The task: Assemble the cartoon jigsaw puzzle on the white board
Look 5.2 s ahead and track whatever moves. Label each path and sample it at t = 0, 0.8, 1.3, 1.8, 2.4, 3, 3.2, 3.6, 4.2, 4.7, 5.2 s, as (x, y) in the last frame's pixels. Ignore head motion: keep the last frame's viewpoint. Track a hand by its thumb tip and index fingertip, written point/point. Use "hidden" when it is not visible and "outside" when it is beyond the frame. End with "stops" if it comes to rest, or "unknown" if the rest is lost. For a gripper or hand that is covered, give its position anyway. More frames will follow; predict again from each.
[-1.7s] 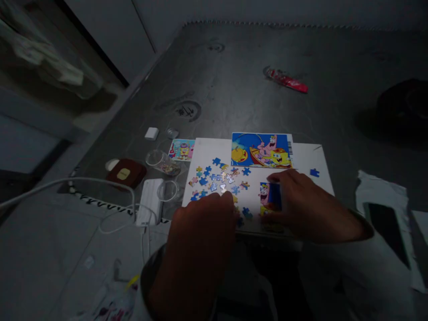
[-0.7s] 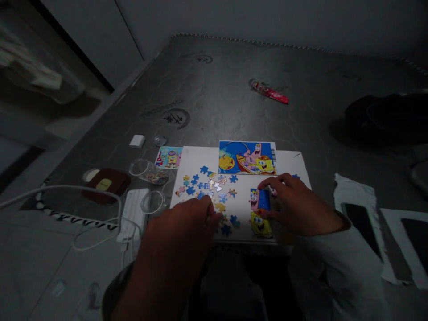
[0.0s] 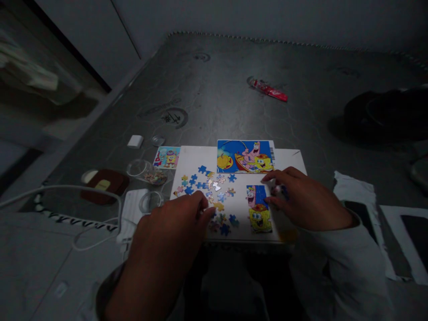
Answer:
dark blue puzzle piece: hidden (284, 188) (258, 191) (251, 193) (253, 194) (285, 193) (285, 194) (287, 198) hidden hidden hidden
left hand: (207, 209)/(201, 215) (208, 211)/(205, 215) (210, 211)/(207, 209) (211, 209)/(207, 208) (210, 209)/(208, 209) stops
right hand: (271, 195)/(264, 180) (283, 192)/(278, 185) (261, 198)/(258, 185) (253, 198)/(249, 190) (257, 200)/(251, 191) (287, 199)/(282, 191) (291, 199)/(285, 192) (289, 205)/(285, 195) (281, 206)/(273, 198) (281, 206)/(276, 200) (278, 203)/(275, 197)

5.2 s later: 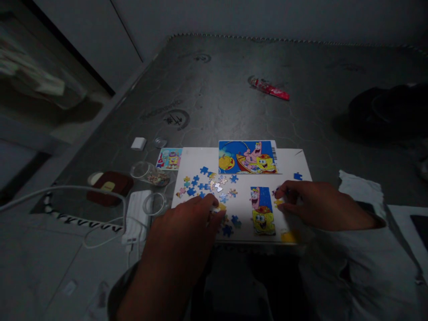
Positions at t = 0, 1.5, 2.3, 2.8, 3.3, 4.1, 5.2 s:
yellow puzzle piece: (280, 202) (273, 199) hidden hidden hidden (270, 208) hidden
left hand: (214, 212)/(214, 210) (211, 210)/(212, 205) (188, 201)/(186, 201) (201, 180)/(203, 175) (213, 182)/(211, 174) (211, 188)/(211, 183) (228, 200)/(234, 192)
right hand: (281, 204)/(278, 197) (276, 200)/(274, 196) (260, 210)/(267, 206) (271, 209)/(280, 209) (263, 218)/(265, 212) (274, 212)/(270, 206) (245, 205)/(237, 199)

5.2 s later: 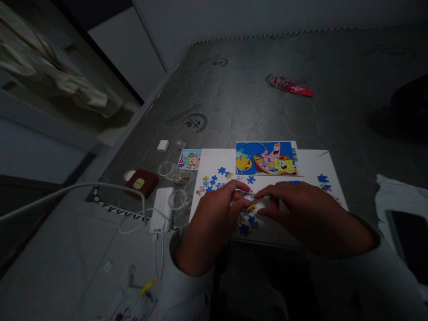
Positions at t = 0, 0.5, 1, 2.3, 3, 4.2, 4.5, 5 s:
blue puzzle piece with yellow marks: (252, 220) (255, 215) hidden (264, 211) stops
yellow and teal puzzle piece: hidden hidden (205, 179) (205, 179) (207, 178) (261, 201) stops
left hand: (245, 200)/(251, 192) (237, 196)/(242, 193) (193, 187)/(196, 182) (203, 184)/(203, 179) (203, 180)/(204, 179) (255, 199)/(258, 200) (254, 199)/(254, 195) (227, 181)/(230, 177)
right hand: (262, 206)/(254, 199) (262, 209)/(267, 214) unknown

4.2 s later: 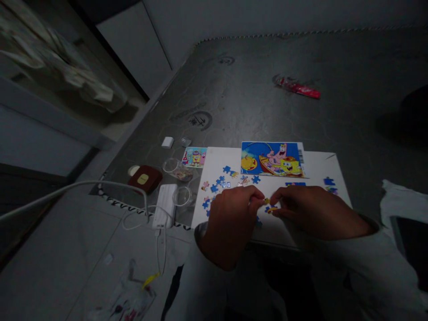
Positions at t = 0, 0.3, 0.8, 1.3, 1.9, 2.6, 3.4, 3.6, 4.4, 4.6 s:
blue and yellow puzzle piece: hidden hidden hidden (228, 174) (230, 178) (273, 200) (272, 203) stops
left hand: (261, 199)/(263, 200) (259, 199)/(259, 195) (232, 180)/(235, 177) (232, 180)/(231, 172) (233, 180)/(235, 179) (260, 194)/(257, 187) (235, 206)/(241, 196) (236, 205)/(240, 200) stops
right hand: (276, 210)/(272, 205) (278, 211)/(275, 204) (279, 206)/(277, 202) (277, 203)/(276, 200) (277, 203)/(276, 200) (280, 197)/(279, 204) (277, 197)/(280, 203) (277, 197)/(281, 203) (276, 198)/(281, 199) (276, 207)/(276, 202)

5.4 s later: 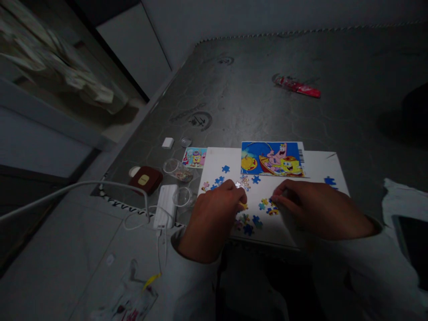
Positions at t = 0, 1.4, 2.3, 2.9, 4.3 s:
plain yellow puzzle piece: (243, 206) (265, 192) (265, 192) (265, 192) hidden
left hand: (236, 205)/(242, 203) (236, 191)/(239, 184) (216, 205)/(220, 199) (195, 206)/(200, 197) (198, 210)/(208, 182)
right hand: (275, 197)/(278, 199) (275, 192)/(278, 198) (256, 215)/(252, 212) (243, 213)/(248, 214) (252, 208)/(254, 210)

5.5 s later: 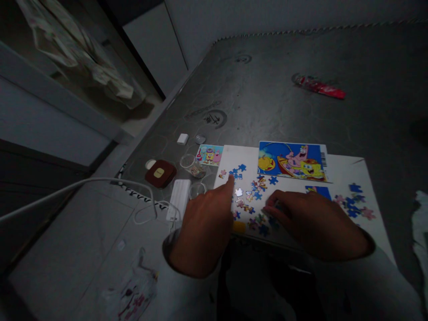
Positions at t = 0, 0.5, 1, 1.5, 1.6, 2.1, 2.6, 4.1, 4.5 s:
left hand: (223, 205)/(232, 178) (239, 205)/(251, 177) (242, 205)/(253, 174) (238, 200)/(248, 172) (234, 201)/(244, 173) (210, 221)/(226, 200) (204, 213)/(221, 194) (223, 206)/(232, 189) (225, 195)/(225, 190)
right hand: (270, 206)/(273, 210) (269, 205)/(271, 208) (269, 197)/(263, 183) (270, 205)/(256, 185) (269, 200)/(259, 183) (270, 199)/(263, 184) (270, 199)/(264, 187) (269, 213)/(249, 194) (251, 198)/(249, 192)

